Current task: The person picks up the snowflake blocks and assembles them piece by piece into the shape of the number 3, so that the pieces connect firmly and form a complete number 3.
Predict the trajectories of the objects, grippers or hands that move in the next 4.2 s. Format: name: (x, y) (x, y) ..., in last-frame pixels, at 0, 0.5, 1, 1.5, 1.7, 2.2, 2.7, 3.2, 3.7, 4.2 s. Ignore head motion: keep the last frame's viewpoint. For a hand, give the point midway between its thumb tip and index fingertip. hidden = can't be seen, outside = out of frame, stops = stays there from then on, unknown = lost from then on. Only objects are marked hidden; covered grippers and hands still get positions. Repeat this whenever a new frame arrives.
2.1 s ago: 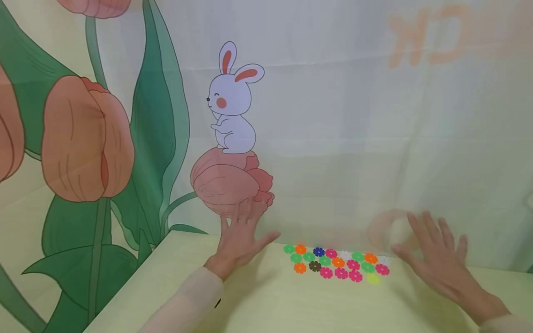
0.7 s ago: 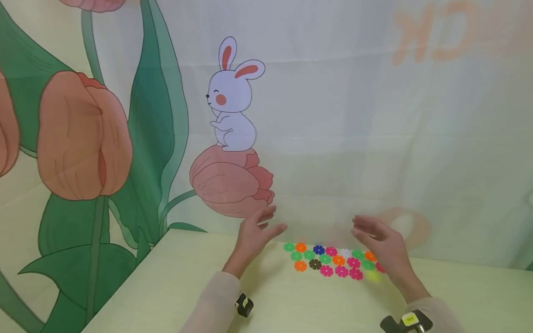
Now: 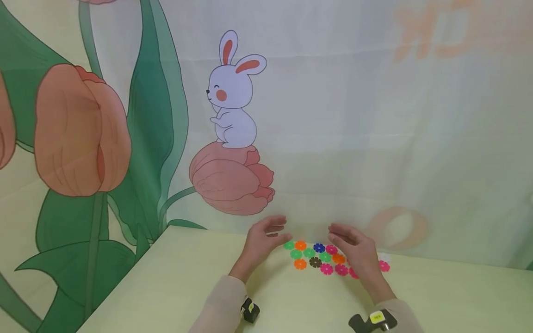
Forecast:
left hand: (287, 221) (290, 232) (295, 247) (298, 254) (299, 255) (302, 260) (301, 262) (300, 260) (299, 258) (297, 256)
right hand: (325, 225) (316, 235) (313, 245) (310, 252) stops

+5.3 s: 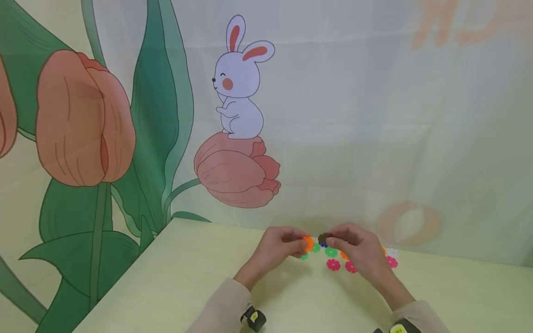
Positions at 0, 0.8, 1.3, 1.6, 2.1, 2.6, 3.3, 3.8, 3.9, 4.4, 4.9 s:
orange snowflake block: (308, 243) (308, 235) (307, 234) (308, 236) (309, 235) (310, 235) (304, 230) (295, 230) (293, 232) (286, 234) (284, 235)
brown snowflake block: (324, 239) (321, 239) (321, 239) (320, 238) (320, 238) (319, 239) (304, 240) (294, 242) (292, 243) (284, 245) (282, 246)
left hand: (306, 235) (303, 227) (303, 226) (304, 227) (304, 228) (304, 228) (298, 222) (290, 223) (290, 224) (283, 225) (280, 227)
right hand: (322, 232) (320, 238) (318, 238) (318, 237) (318, 236) (317, 237) (310, 241) (310, 227) (307, 229) (295, 228) (290, 235)

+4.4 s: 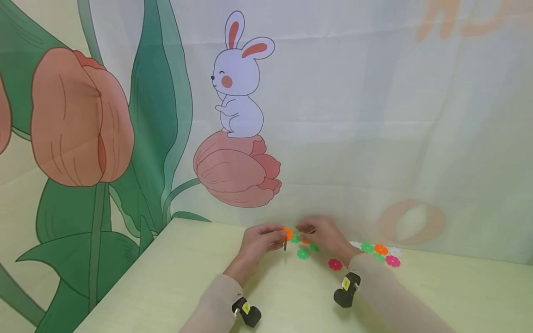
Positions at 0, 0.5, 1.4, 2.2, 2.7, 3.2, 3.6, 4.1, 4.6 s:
orange snowflake block: (287, 234) (285, 235) (293, 236) (312, 242) (316, 243) stops
brown snowflake block: (285, 245) (283, 246) (294, 248) (311, 254) stops
green snowflake block: (296, 238) (295, 239) (304, 240) (326, 234) stops
left hand: (284, 225) (281, 227) (289, 228) (306, 232) (310, 233) stops
right hand: (296, 228) (291, 235) (303, 233) (326, 229) stops

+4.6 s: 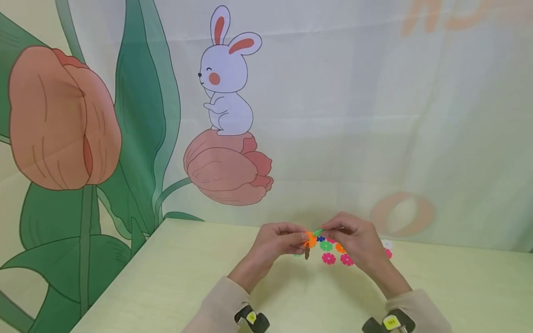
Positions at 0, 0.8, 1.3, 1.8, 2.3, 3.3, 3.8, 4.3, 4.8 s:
orange snowflake block: (310, 240) (312, 243) (304, 240) (292, 235) (289, 236) (297, 240) (303, 242) (305, 245) (307, 246)
brown snowflake block: (306, 253) (310, 256) (309, 251) (296, 245) (293, 247) (300, 252) (306, 255) (309, 258) (308, 259)
green snowflake block: (317, 232) (316, 233) (306, 229) (293, 224) (292, 227) (299, 229) (306, 232) (309, 236) (311, 236)
green snowflake block: (298, 253) (298, 253) (298, 253) (298, 253) (298, 253) (302, 250) (312, 235) (320, 224) (318, 225)
left hand: (304, 229) (307, 232) (300, 228) (288, 223) (286, 226) (292, 229) (298, 231) (302, 232) (303, 233)
right hand: (317, 226) (314, 228) (309, 221) (300, 223) (293, 239) (302, 240) (311, 227) (319, 217) (317, 216)

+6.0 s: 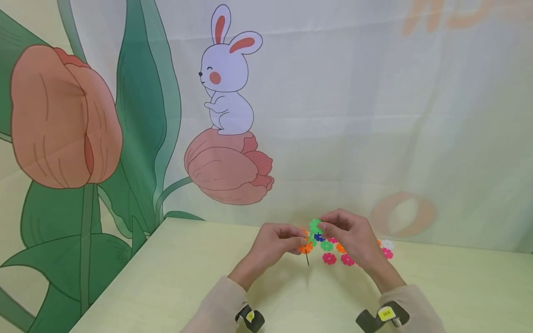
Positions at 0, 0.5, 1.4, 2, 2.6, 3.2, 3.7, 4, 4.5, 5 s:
orange snowflake block: (306, 247) (306, 247) (309, 253) (300, 253) (294, 253) (294, 254) (295, 255) (297, 255) (301, 255) (303, 258)
green snowflake block: (311, 236) (311, 237) (311, 241) (300, 242) (293, 242) (293, 243) (293, 244) (295, 244) (299, 244) (301, 248)
green snowflake block: (316, 226) (315, 227) (311, 231) (301, 232) (294, 232) (294, 234) (296, 234) (297, 235) (302, 233) (305, 236)
orange snowflake block: (303, 235) (303, 235) (303, 235) (303, 235) (303, 235) (304, 232) (304, 230) (307, 227) (312, 221) (315, 226)
left hand: (304, 233) (305, 234) (304, 231) (297, 226) (290, 227) (290, 228) (290, 228) (292, 228) (296, 226) (299, 227)
right hand: (315, 219) (315, 221) (310, 225) (308, 220) (300, 220) (298, 232) (300, 229) (302, 224) (310, 217) (314, 221)

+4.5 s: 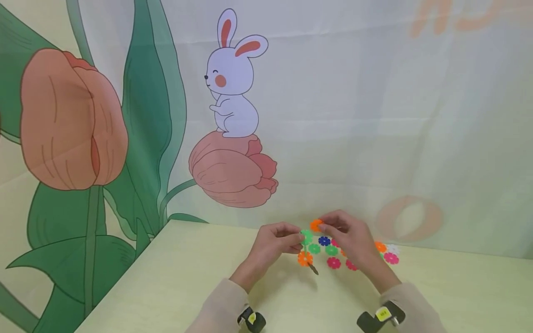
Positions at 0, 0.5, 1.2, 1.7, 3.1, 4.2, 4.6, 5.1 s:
brown snowflake block: (314, 269) (316, 273) (319, 278) (317, 279) (325, 271) (317, 272) stops
green snowflake block: (306, 237) (309, 239) (313, 244) (313, 246) (307, 246) stops
orange snowflake block: (316, 225) (320, 230) (320, 232) (318, 234) (308, 232) stops
green snowflake block: (314, 249) (314, 249) (314, 249) (314, 249) (314, 249) (314, 249) (314, 248) (313, 238)
right hand: (315, 221) (318, 225) (318, 227) (317, 229) (306, 221) (310, 243) (311, 243) (313, 229)

